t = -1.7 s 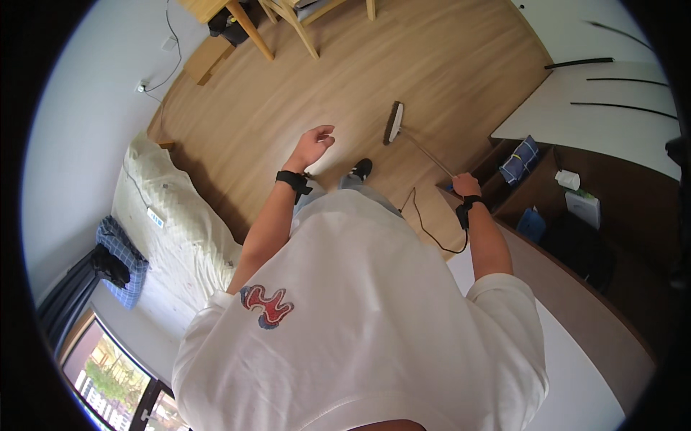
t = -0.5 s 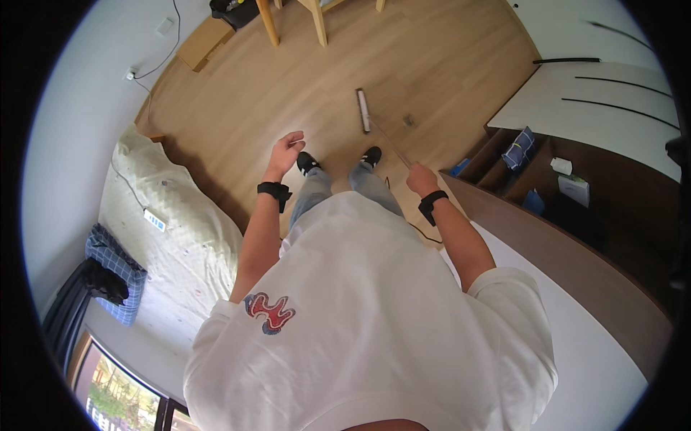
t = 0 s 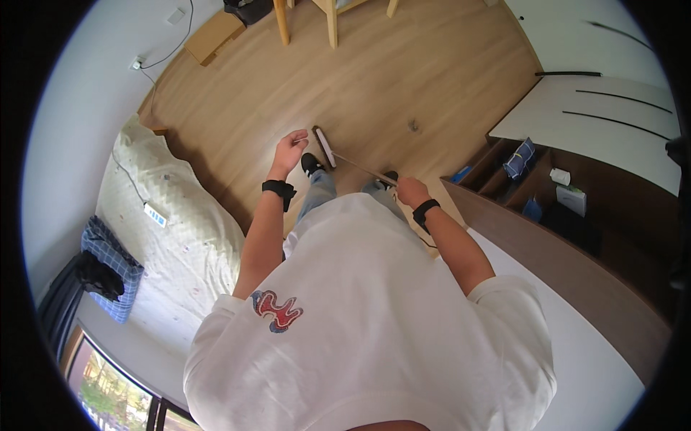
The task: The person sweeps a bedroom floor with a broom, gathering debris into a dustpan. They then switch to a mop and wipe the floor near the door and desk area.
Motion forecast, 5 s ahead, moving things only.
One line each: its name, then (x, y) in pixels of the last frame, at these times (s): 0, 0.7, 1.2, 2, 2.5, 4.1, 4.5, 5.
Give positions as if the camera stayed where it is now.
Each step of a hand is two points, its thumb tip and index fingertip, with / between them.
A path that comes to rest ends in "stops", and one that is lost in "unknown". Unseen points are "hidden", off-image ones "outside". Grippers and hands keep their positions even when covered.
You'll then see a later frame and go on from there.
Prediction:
broom with grey handle: (349, 162) (411, 162) (451, 157) (466, 147) (449, 129) (501, 46) (502, 30) (510, 16)
left hand: (305, 141)/(305, 133) (358, 152)/(356, 143) (431, 146)/(429, 136) (432, 139)/(432, 130) (404, 92)/(404, 85) outside outside outside
right hand: (399, 188)/(401, 187) (452, 187)/(449, 186) (481, 173)/(478, 174) (494, 162)/(491, 165) (481, 153)/(478, 153) (511, 73)/(513, 76) (522, 57)/(519, 59) (531, 41)/(528, 44)

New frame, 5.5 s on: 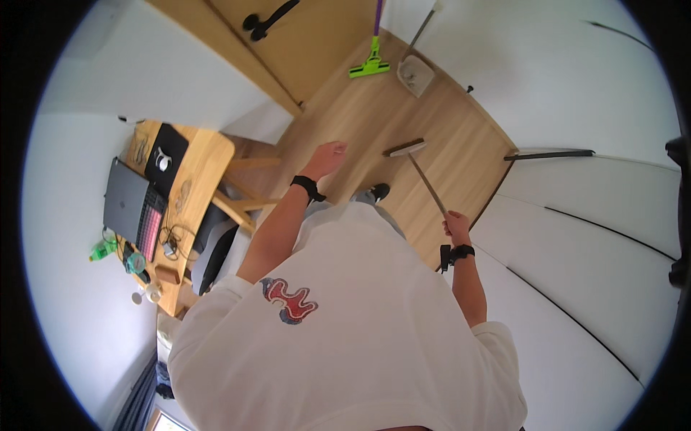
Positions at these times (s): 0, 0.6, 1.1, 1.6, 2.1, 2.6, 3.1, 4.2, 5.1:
broom with grey handle: (420, 171) (446, 153) (456, 125) (464, 114) (471, 131) (468, 188) (440, 247) (393, 298) (373, 313)
white long-handled dustpan: (415, 73) (415, 73) (415, 73) (415, 73) (416, 71) (419, 91) (438, 160) (427, 242) (415, 260)
left hand: (342, 154)/(344, 147) (393, 88)/(391, 80) (426, 28)/(428, 19) (422, 17)/(428, 9) (429, 25)/(425, 22) (454, 69)/(452, 63) (486, 149)/(489, 145) (483, 268)/(486, 268) (464, 300)/(467, 302)
right hand: (445, 213)/(445, 213) (462, 196)/(462, 197) (472, 165)/(471, 169) (474, 159)/(476, 163) (472, 175)/(473, 182) (451, 228)/(442, 235) (412, 269)/(405, 268) (368, 295)/(370, 291) (358, 303)/(358, 301)

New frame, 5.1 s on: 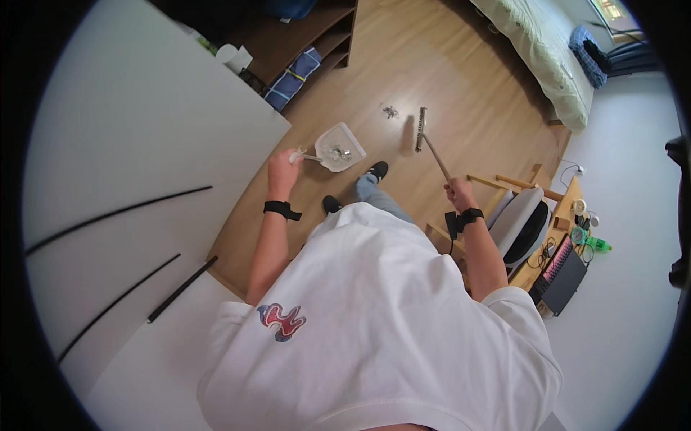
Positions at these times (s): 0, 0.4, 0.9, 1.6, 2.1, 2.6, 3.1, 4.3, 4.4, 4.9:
broom with grey handle: (433, 151) (441, 131) (441, 115) (410, 120) (384, 114) (377, 115) (391, 105) (362, 100) stops
white long-handled dustpan: (338, 149) (346, 129) (356, 116) (351, 117) (351, 117) (349, 117) (352, 115) (336, 106) stops
left hand: (303, 158)/(296, 150) (320, 124)/(315, 116) (339, 104)/(337, 97) (343, 103)/(341, 97) (343, 100)/(342, 94) (344, 98)/(344, 93) (338, 97)/(335, 92) (324, 87)/(324, 80) stops
right hand: (450, 180)/(449, 183) (455, 156)/(452, 158) (451, 142)/(446, 143) (418, 147)/(414, 150) (402, 147)/(400, 151) (398, 146)/(394, 150) (422, 139)/(421, 141) (387, 134)/(382, 136) (386, 132)/(382, 134) (405, 126)/(400, 128)

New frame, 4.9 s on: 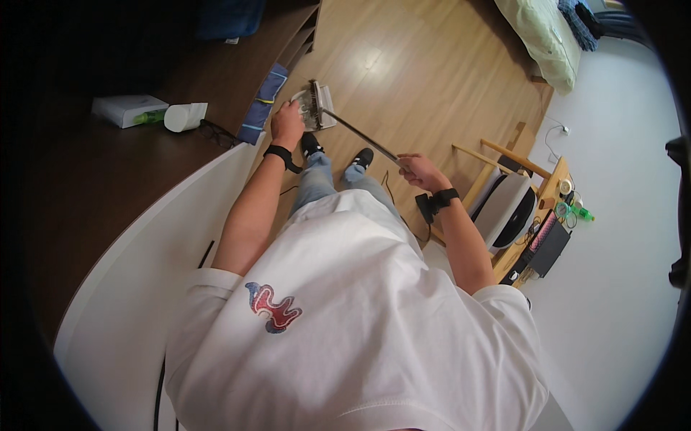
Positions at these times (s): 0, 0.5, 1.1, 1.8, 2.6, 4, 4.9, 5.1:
broom with grey handle: (351, 128) (370, 123) (366, 127) (396, 122) (348, 123) (329, 124) (315, 132) (308, 126)
left hand: (300, 116)/(297, 109) (299, 117)/(295, 109) (293, 119)/(289, 111) (293, 120)/(289, 112) (295, 119)/(292, 111) (318, 136)/(309, 125) (316, 143)/(322, 129) (317, 146)/(326, 130)
right hand: (400, 159)/(394, 158) (415, 160)/(412, 157) (429, 166)/(425, 162) (424, 159)/(423, 162) (363, 160)/(366, 165) (349, 143)/(357, 146) (326, 156)/(328, 158) (320, 160)/(326, 166)

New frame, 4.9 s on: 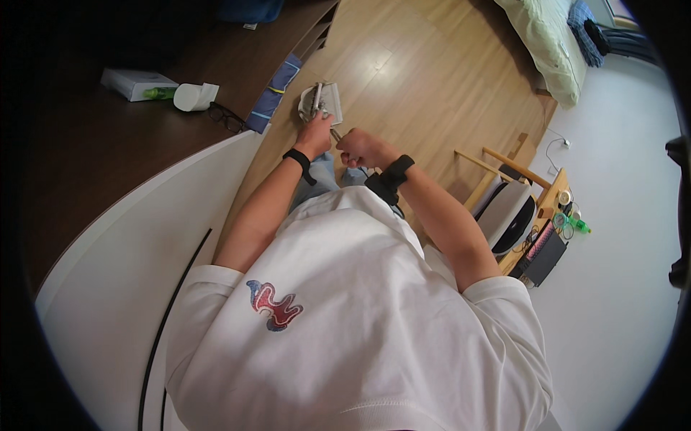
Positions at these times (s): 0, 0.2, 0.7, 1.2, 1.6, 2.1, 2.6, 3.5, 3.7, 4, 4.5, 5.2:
broom with grey handle: (327, 122) (321, 115) (329, 123) (326, 114) (325, 112) (325, 111) (332, 116) (335, 200) (331, 243) (337, 305) (319, 356) (307, 385)
white long-handled dustpan: (322, 105) (321, 104) (321, 103) (321, 103) (320, 104) (323, 103) (325, 102) (334, 155) (331, 191) (325, 253) (308, 318) (295, 354)
left hand: (325, 135)/(331, 122) (325, 139)/(336, 124) (317, 136)/(325, 120) (322, 136)/(328, 123) (329, 138)/(341, 127) (335, 137)/(334, 129) (334, 125)/(337, 117) (329, 203)/(321, 194) (330, 241)/(321, 234) (340, 301)/(331, 299) (325, 348)/(317, 348) (306, 370)/(300, 372)
right hand: (336, 147)/(339, 149) (330, 150)/(336, 157) (342, 137)/(347, 142) (339, 138)/(344, 143) (340, 145)/(342, 146) (337, 142)/(339, 147) (339, 109)/(336, 128) (390, 152)/(388, 153) (386, 163)/(385, 163) (360, 216)/(362, 209) (326, 321)/(324, 308) (306, 386)/(308, 391)

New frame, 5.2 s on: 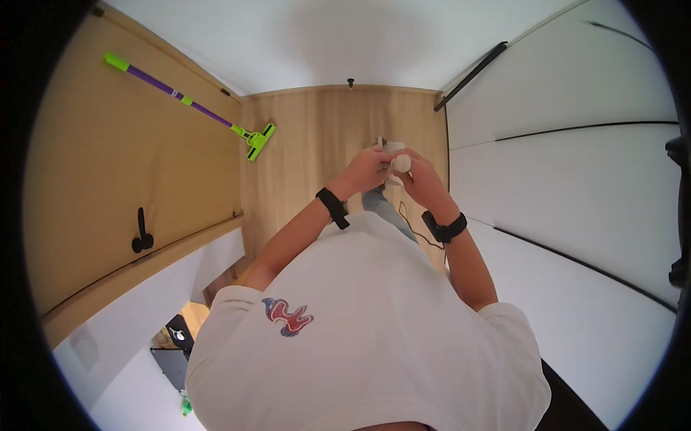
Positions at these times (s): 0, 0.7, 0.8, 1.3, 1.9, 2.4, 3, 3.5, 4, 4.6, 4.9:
broom with grey handle: (392, 164) (434, 129) (442, 124) (455, 117) (460, 116) (464, 117) (454, 116) stops
white long-handled dustpan: (392, 154) (406, 149) (416, 151) (426, 143) (419, 138) stops
green and purple mop: (186, 99) (186, 99) (186, 99) (186, 99) (186, 99) (186, 99) (186, 99) (179, 98) (201, 126) (289, 177) (296, 184)
left hand: (390, 172)/(396, 161) (436, 109)/(438, 96) (453, 107)/(458, 95) (453, 101)/(458, 94) (403, 93)/(402, 90) (282, 122)/(280, 119) (174, 104)/(167, 107) (172, 90)/(166, 92) (217, 124)/(211, 120) (303, 176)/(303, 175) (315, 182)/(316, 185)
right hand: (399, 171)/(390, 157) (458, 112)/(463, 112) (464, 106)/(468, 108) (479, 98)/(485, 100) (494, 93)/(498, 95) (486, 90)/(488, 99) (218, 64)/(219, 64) (135, 76)/(139, 72) (155, 104)/(157, 111) (308, 200)/(311, 199) (319, 217)/(323, 219)

